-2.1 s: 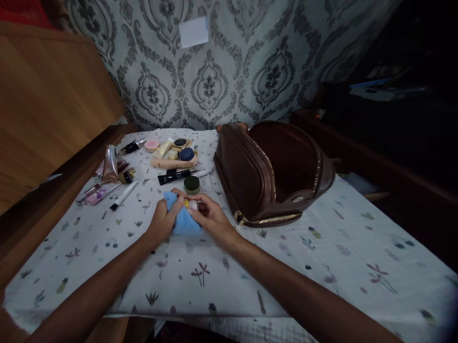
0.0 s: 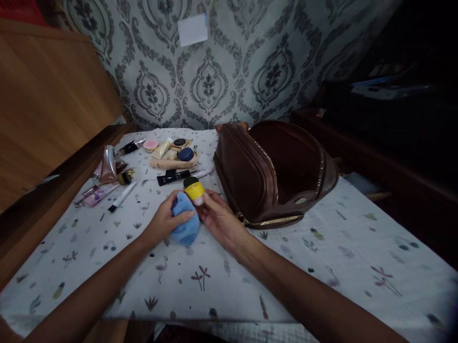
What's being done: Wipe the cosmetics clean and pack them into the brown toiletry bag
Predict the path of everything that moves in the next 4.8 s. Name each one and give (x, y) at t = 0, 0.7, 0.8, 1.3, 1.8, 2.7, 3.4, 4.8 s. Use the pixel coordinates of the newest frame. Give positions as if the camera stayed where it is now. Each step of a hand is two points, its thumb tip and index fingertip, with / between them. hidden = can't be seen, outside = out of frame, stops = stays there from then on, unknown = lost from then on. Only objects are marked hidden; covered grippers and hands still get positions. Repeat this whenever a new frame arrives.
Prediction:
blue cleaning cloth: (185, 221) (184, 220) (184, 221) (179, 223) (180, 225) (183, 226) (179, 234) (262, 271)
small jar with yellow lid: (195, 193) (195, 201) (195, 201) (189, 201) (192, 200) (193, 200) (189, 208) (269, 181)
left hand: (194, 210)/(190, 195) (193, 212)/(189, 193) (194, 213)/(189, 193) (181, 197)/(185, 194) (188, 202)/(187, 194) (192, 208)/(190, 196) (181, 191)/(186, 199) (279, 232)/(291, 211)
right hand: (202, 193)/(202, 192) (190, 204)/(194, 192) (190, 204)/(195, 194) (191, 203)/(192, 189) (194, 198)/(194, 193) (196, 197)/(196, 197) (182, 217)/(188, 200) (275, 196)/(267, 185)

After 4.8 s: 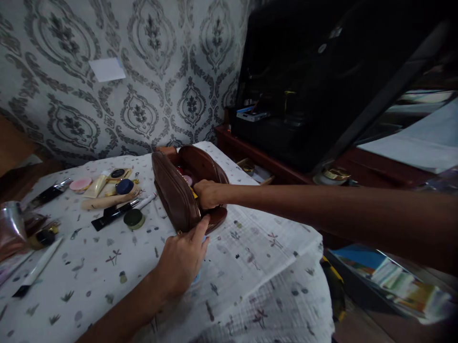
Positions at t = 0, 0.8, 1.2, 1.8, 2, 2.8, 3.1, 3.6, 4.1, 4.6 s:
blue cleaning cloth: (195, 279) (196, 278) (195, 266) (194, 250) (168, 265) (121, 213) (114, 218) (105, 226) (89, 244) (65, 272)
small jar with yellow lid: (195, 195) (202, 202) stops
foundation bottle with black cap: (114, 209) (114, 209) (114, 209) (114, 209) (114, 209) hidden hidden hidden hidden (79, 245)
slim black cosmetic tube: (112, 217) (112, 217) (112, 217) (112, 217) (112, 217) hidden hidden hidden hidden (93, 244)
left hand: (204, 238)/(210, 217) (206, 239)/(209, 216) (206, 239)/(209, 217) (196, 251)/(198, 233) (180, 281)/(176, 253) (116, 221)/(126, 206) unknown
right hand: (202, 206)/(193, 200) (193, 183)/(189, 176) (216, 178)/(206, 181) (199, 232)/(192, 238) (172, 245)/(166, 252) (136, 232)/(130, 219) (139, 234)/(132, 221) (138, 236)/(131, 222) (137, 240)/(129, 227) (141, 238)/(130, 231)

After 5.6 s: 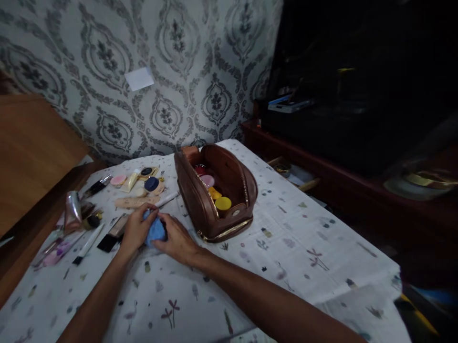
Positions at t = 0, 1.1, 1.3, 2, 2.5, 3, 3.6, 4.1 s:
blue cleaning cloth: (155, 230) (147, 232) (150, 229) (141, 234) (143, 244) (186, 245) (223, 254) (217, 243)
small jar with dark green lid: (163, 229) (164, 223) (165, 220) (151, 228) (152, 221) (189, 192) (228, 179) (223, 188)
left hand: (158, 209)/(157, 210) (147, 215)/(154, 211) (154, 220)/(157, 211) (144, 214)/(146, 219) (144, 213)/(151, 215) (196, 241)/(206, 228) (219, 256)/(235, 222) (211, 245)/(228, 223)
right hand: (153, 242)/(154, 215) (154, 233)/(157, 218) (154, 230)/(159, 215) (145, 241)/(148, 219) (155, 233)/(151, 211) (181, 215)/(187, 173) (228, 189)/(225, 172) (230, 192)/(223, 188)

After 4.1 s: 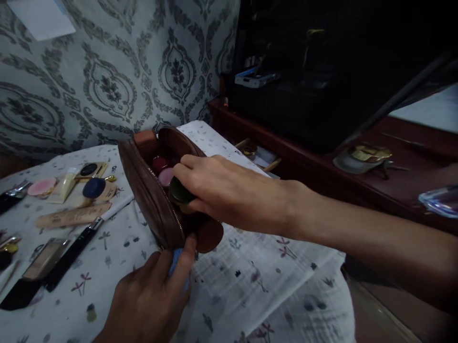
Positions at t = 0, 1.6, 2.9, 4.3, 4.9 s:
blue cleaning cloth: (179, 268) (180, 272) (175, 260) (178, 259) (165, 291)
left hand: (172, 271)/(192, 237) (178, 265)/(193, 234) (174, 264)/(193, 231) (174, 269)/(193, 234) (162, 287)/(173, 250)

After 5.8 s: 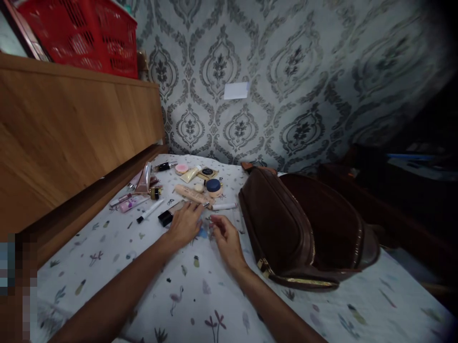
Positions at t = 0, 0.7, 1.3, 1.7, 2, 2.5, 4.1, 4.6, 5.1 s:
blue cleaning cloth: (203, 230) (191, 201) (184, 185) (170, 182) (161, 180) (149, 178) (157, 182) (177, 199) (193, 218)
dark red bottle with white cap: hidden hidden hidden hidden hidden hidden (164, 175) (185, 186) (204, 210)
small black bottle with silver cap: (164, 167) (164, 167) (164, 167) (167, 166) (171, 166) (172, 172) stops
left hand: (200, 220)/(204, 212) (204, 189)/(201, 185) (182, 172)/(185, 168) (169, 168)/(169, 161) (170, 167)/(169, 165) (150, 175)/(142, 168) (171, 176)/(162, 169) (190, 182)/(181, 174) (211, 198)/(203, 194)
right hand: (212, 224)/(209, 218) (213, 227)/(208, 225) (213, 227)/(208, 227) (214, 227)/(208, 229) (213, 226)/(208, 228) (213, 228)/(207, 228) (214, 233)/(206, 230) (214, 232)/(207, 230) (210, 231)/(210, 216)

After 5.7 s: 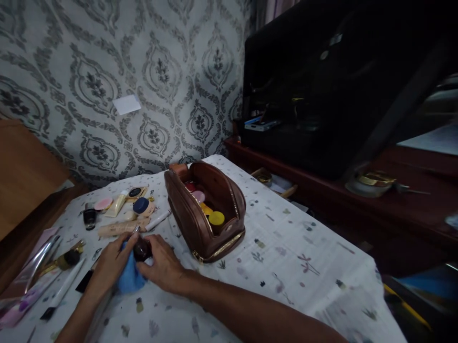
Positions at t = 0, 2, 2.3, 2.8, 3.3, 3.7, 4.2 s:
blue cleaning cloth: (130, 274) (137, 275) (138, 273) (138, 276) (137, 274) (138, 273) (118, 253)
left hand: (137, 235)/(139, 237) (136, 241)/(134, 232) (138, 244)/(137, 236) (139, 243)/(137, 242) (138, 242)/(137, 241) (138, 242)/(137, 241) (114, 228)/(115, 226)
right hand: (138, 265)/(138, 243) (181, 164)/(182, 163) (138, 253)/(127, 242) (143, 278)/(145, 250) (147, 257)/(143, 240) (149, 260)/(142, 242) (152, 261)/(142, 241)

